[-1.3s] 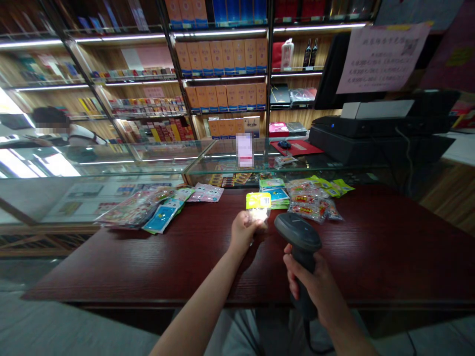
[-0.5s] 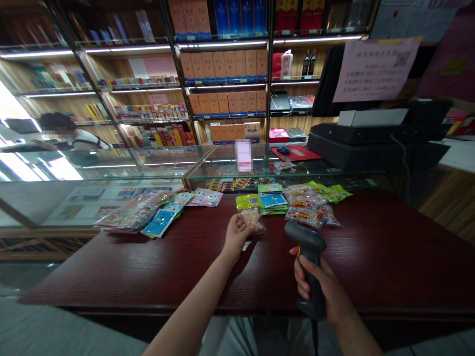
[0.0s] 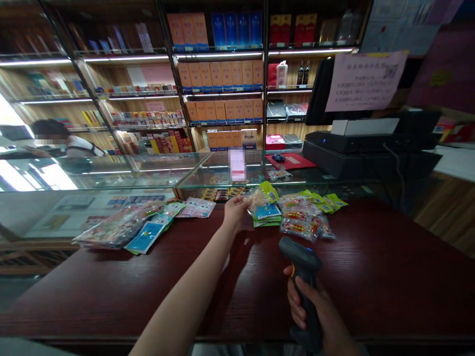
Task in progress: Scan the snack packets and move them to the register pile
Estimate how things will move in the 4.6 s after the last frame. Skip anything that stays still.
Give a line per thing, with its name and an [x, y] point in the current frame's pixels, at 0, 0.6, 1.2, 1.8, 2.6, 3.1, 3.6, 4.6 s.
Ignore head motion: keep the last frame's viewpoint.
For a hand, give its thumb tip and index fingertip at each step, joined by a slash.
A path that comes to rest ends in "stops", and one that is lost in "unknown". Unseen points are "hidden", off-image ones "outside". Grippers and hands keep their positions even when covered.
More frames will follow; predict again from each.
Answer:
handheld barcode scanner: [304, 282] [305, 273] [306, 282] [262, 296] [275, 293] [282, 297] [280, 293] [276, 288]
clear snack packet with yellow-green top: [262, 198] [292, 194] [292, 199] stops
small pink snack packet: [202, 209] [202, 209] [202, 209] [202, 209] [204, 217] [205, 218] [235, 217] [239, 219]
left hand: [254, 201]/[247, 199] [287, 190]/[280, 191] [273, 197]/[271, 200] [201, 231]/[205, 231] [208, 230]/[207, 227] [204, 227]/[206, 226] [232, 227]/[230, 226] [241, 234]/[237, 229]
right hand: [295, 277]/[287, 273] [299, 271]/[290, 269] [297, 278]/[289, 274] [243, 303]/[250, 289] [257, 295]/[262, 286] [265, 302]/[268, 290] [259, 298]/[263, 286] [256, 286]/[264, 283]

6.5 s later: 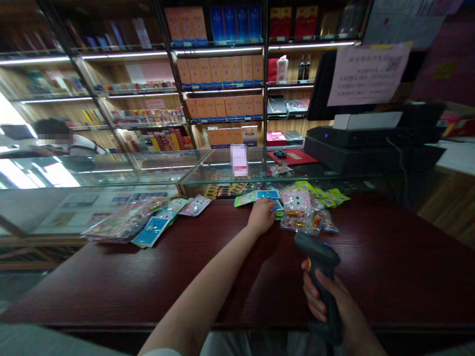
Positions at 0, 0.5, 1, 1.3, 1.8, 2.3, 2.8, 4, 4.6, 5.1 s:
handheld barcode scanner: [321, 278] [307, 280] [280, 285] [284, 288] [293, 290] [284, 283] [283, 283] [322, 275] [324, 272] [305, 286]
small pink snack packet: [196, 206] [196, 206] [199, 206] [195, 206] [239, 210] [247, 215] [246, 214] [288, 189] [296, 184] [287, 188]
left hand: [275, 211]/[281, 206] [205, 214]/[207, 210] [197, 212]/[194, 212] [195, 210]/[198, 215] [241, 219]/[242, 220] [246, 224]/[246, 225] [246, 224]/[246, 225] [281, 189]/[285, 189] [294, 193]/[292, 189] [261, 216]/[262, 210]
right hand: [314, 272]/[304, 269] [296, 280]/[291, 278] [267, 291]/[265, 291] [272, 298]/[270, 295] [275, 296]/[276, 285] [263, 287]/[271, 282] [264, 284]/[270, 284] [311, 275]/[304, 271] [313, 273]/[306, 270] [289, 287]/[288, 279]

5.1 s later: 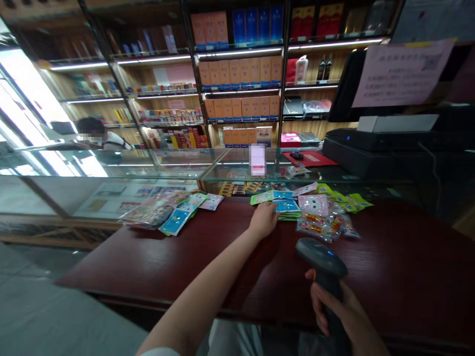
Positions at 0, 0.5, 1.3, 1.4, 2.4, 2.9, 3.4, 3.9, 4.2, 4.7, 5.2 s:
handheld barcode scanner: [327, 283] [297, 276] [307, 282] [311, 283] [313, 281] [318, 280] [347, 280] [354, 277] [353, 276] [346, 280] [295, 274]
small pink snack packet: [212, 202] [212, 202] [210, 201] [239, 198] [272, 210] [272, 210] [286, 202] [323, 198] [320, 202] [314, 212] [314, 212]
left hand: [279, 214]/[280, 208] [219, 210]/[215, 208] [213, 210]/[219, 208] [232, 206]/[237, 205] [269, 215]/[270, 216] [270, 216]/[271, 216] [280, 212]/[281, 210] [315, 207]/[317, 203] [316, 215]/[317, 206] [297, 218]/[299, 209] [225, 211]/[221, 205]
right hand: [311, 282]/[308, 276] [281, 279]/[282, 275] [291, 285]/[290, 279] [295, 285]/[294, 278] [294, 275]/[297, 279] [299, 276]/[300, 272] [332, 270]/[326, 267] [344, 269]/[333, 268] [343, 271]/[334, 268] [331, 273]/[326, 270] [280, 279]/[279, 276]

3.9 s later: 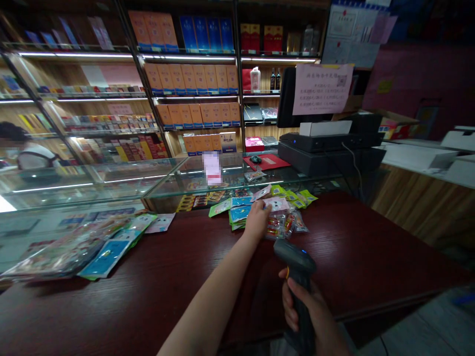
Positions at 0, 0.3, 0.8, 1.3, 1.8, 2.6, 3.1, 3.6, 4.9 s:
handheld barcode scanner: [298, 283] [298, 282] [291, 289] [244, 297] [243, 298] [260, 282] [247, 283] [253, 277] [287, 264]
small pink snack packet: [275, 204] [273, 208] [268, 219] [268, 219] [268, 219] [268, 219] [268, 219] [268, 219] hidden
small pink snack packet: [160, 222] [160, 222] [160, 222] [160, 222] [167, 233] [215, 222] [212, 224] [211, 225] [276, 203]
left hand: [270, 213]/[272, 209] [271, 221]/[272, 212] [253, 229]/[255, 219] [178, 234]/[173, 228] [174, 239]/[164, 237] [215, 231]/[219, 230] [212, 232]/[213, 234] [212, 232]/[213, 234] [273, 216]/[274, 208]
right hand: [287, 278]/[282, 277] [287, 280]/[282, 278] [276, 287]/[276, 281] [225, 310]/[231, 302] [224, 309]/[231, 300] [240, 288]/[246, 274] [226, 286]/[236, 284] [235, 280]/[242, 275] [281, 265]/[275, 263]

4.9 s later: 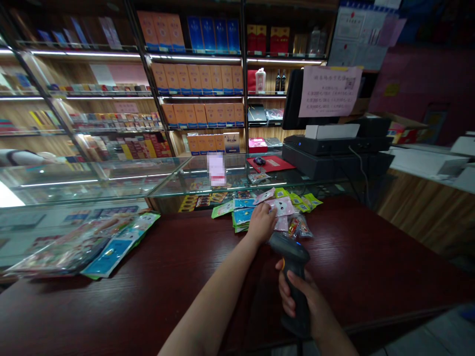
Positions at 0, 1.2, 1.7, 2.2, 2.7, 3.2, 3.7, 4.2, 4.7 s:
handheld barcode scanner: [292, 271] [272, 281] [245, 285] [249, 285] [251, 284] [259, 286] [250, 303] [253, 302] [277, 287]
small pink snack packet: [281, 207] [277, 218] stops
blue snack packet with silver back: [108, 257] [108, 257] [108, 257] [123, 257] [194, 236] [220, 244] [223, 253] [223, 252] [219, 240]
left hand: [277, 219]/[278, 211] [217, 237]/[222, 228] [142, 254]/[141, 248] [128, 265]/[130, 263] [185, 234]/[189, 243] [216, 239]/[217, 234] [221, 241]/[220, 240] [220, 240]/[219, 241] [213, 232]/[209, 237]
right hand: [286, 272]/[280, 269] [260, 283]/[258, 277] [236, 291]/[233, 282] [240, 290]/[237, 283] [240, 292]/[239, 283] [241, 296]/[247, 284] [236, 325]/[242, 314] [237, 323]/[245, 313] [265, 292]/[265, 284]

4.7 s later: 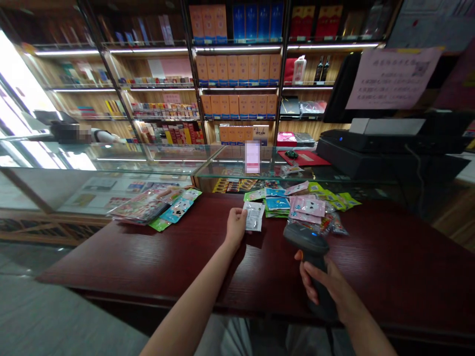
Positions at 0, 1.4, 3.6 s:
handheld barcode scanner: [312, 261] [329, 257] hidden
blue snack packet with silver back: [253, 217] [278, 189] [269, 195]
left hand: [249, 209]/[244, 212] [267, 189]/[268, 189] [194, 196]/[187, 194]
right hand: [302, 262]/[298, 258] [322, 255]/[313, 253] unknown

